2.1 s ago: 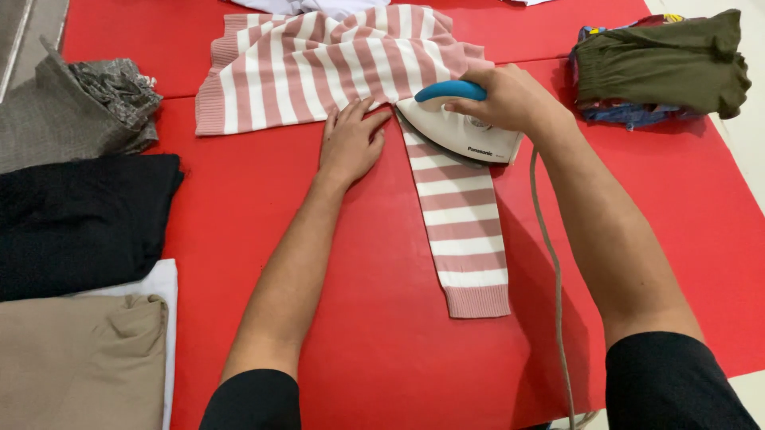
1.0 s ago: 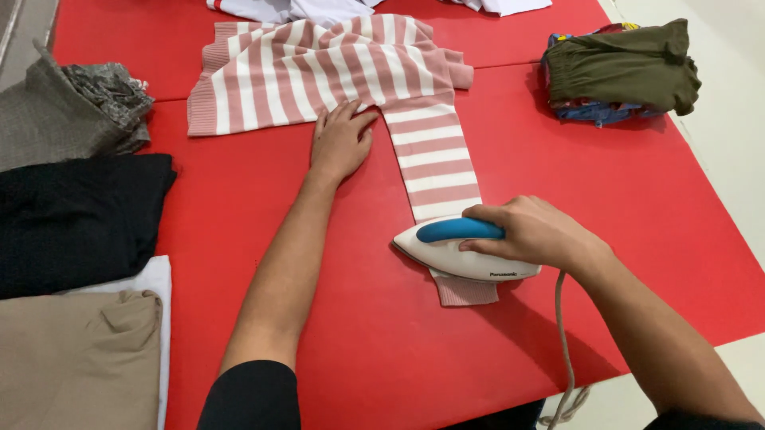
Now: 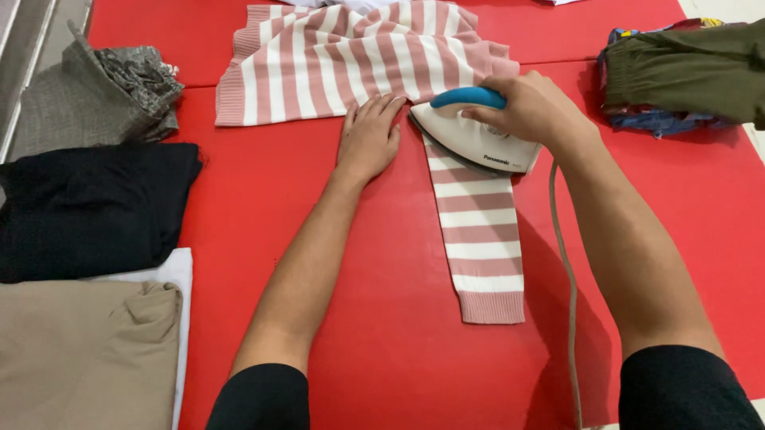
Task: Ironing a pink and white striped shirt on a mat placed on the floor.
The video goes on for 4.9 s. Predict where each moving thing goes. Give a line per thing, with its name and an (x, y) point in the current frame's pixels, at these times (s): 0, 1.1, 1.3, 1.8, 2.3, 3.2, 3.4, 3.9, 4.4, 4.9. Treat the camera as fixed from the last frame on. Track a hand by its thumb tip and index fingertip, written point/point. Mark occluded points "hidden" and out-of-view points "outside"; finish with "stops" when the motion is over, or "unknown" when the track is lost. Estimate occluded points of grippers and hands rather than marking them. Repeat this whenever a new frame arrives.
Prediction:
white iron with blue handle: (476, 131) (500, 258) (500, 265) (492, 195) (481, 131) (503, 242) (508, 262) (503, 254) (498, 176) (488, 134)
left hand: (396, 130)/(400, 96) (398, 125)/(405, 95) (398, 123)/(410, 100) (397, 127)/(404, 100) (396, 130)/(402, 99) (416, 132)/(420, 111) (428, 142)/(420, 111) (437, 143)/(413, 99) (409, 121)/(409, 101) (407, 130)/(413, 101)
right hand: (463, 117)/(480, 101) (503, 259)/(505, 228) (498, 270)/(501, 233) (487, 186)/(498, 161) (470, 115)/(490, 102) (503, 235)/(509, 215) (504, 258)/(509, 232) (506, 248)/(508, 218) (492, 161)/(504, 143) (477, 117)/(503, 113)

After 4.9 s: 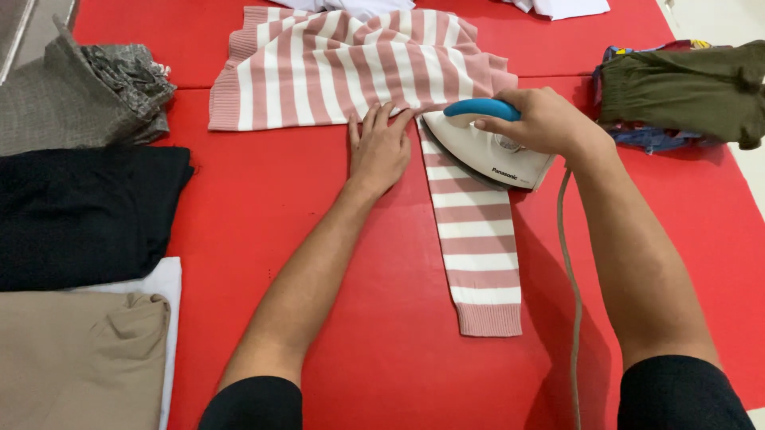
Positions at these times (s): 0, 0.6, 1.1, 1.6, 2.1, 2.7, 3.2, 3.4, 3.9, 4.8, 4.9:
white iron with blue handle: (485, 145) (495, 245) (500, 284) (489, 206) (480, 142) (491, 192) (504, 282) (501, 275) (490, 192) (487, 159) (489, 175)
left hand: (404, 137)/(411, 109) (432, 149)/(419, 108) (429, 141)/(420, 108) (414, 131)/(415, 108) (412, 133)/(409, 105) (407, 139)/(411, 105) stops
right hand: (475, 128)/(501, 124) (495, 238)/(502, 218) (503, 284)/(503, 250) (487, 196)/(499, 173) (470, 125)/(493, 117) (484, 181)/(498, 167) (508, 285)/(505, 251) (506, 274)/(506, 237) (486, 181)/(499, 160) (475, 148)/(489, 138) (479, 163)/(492, 150)

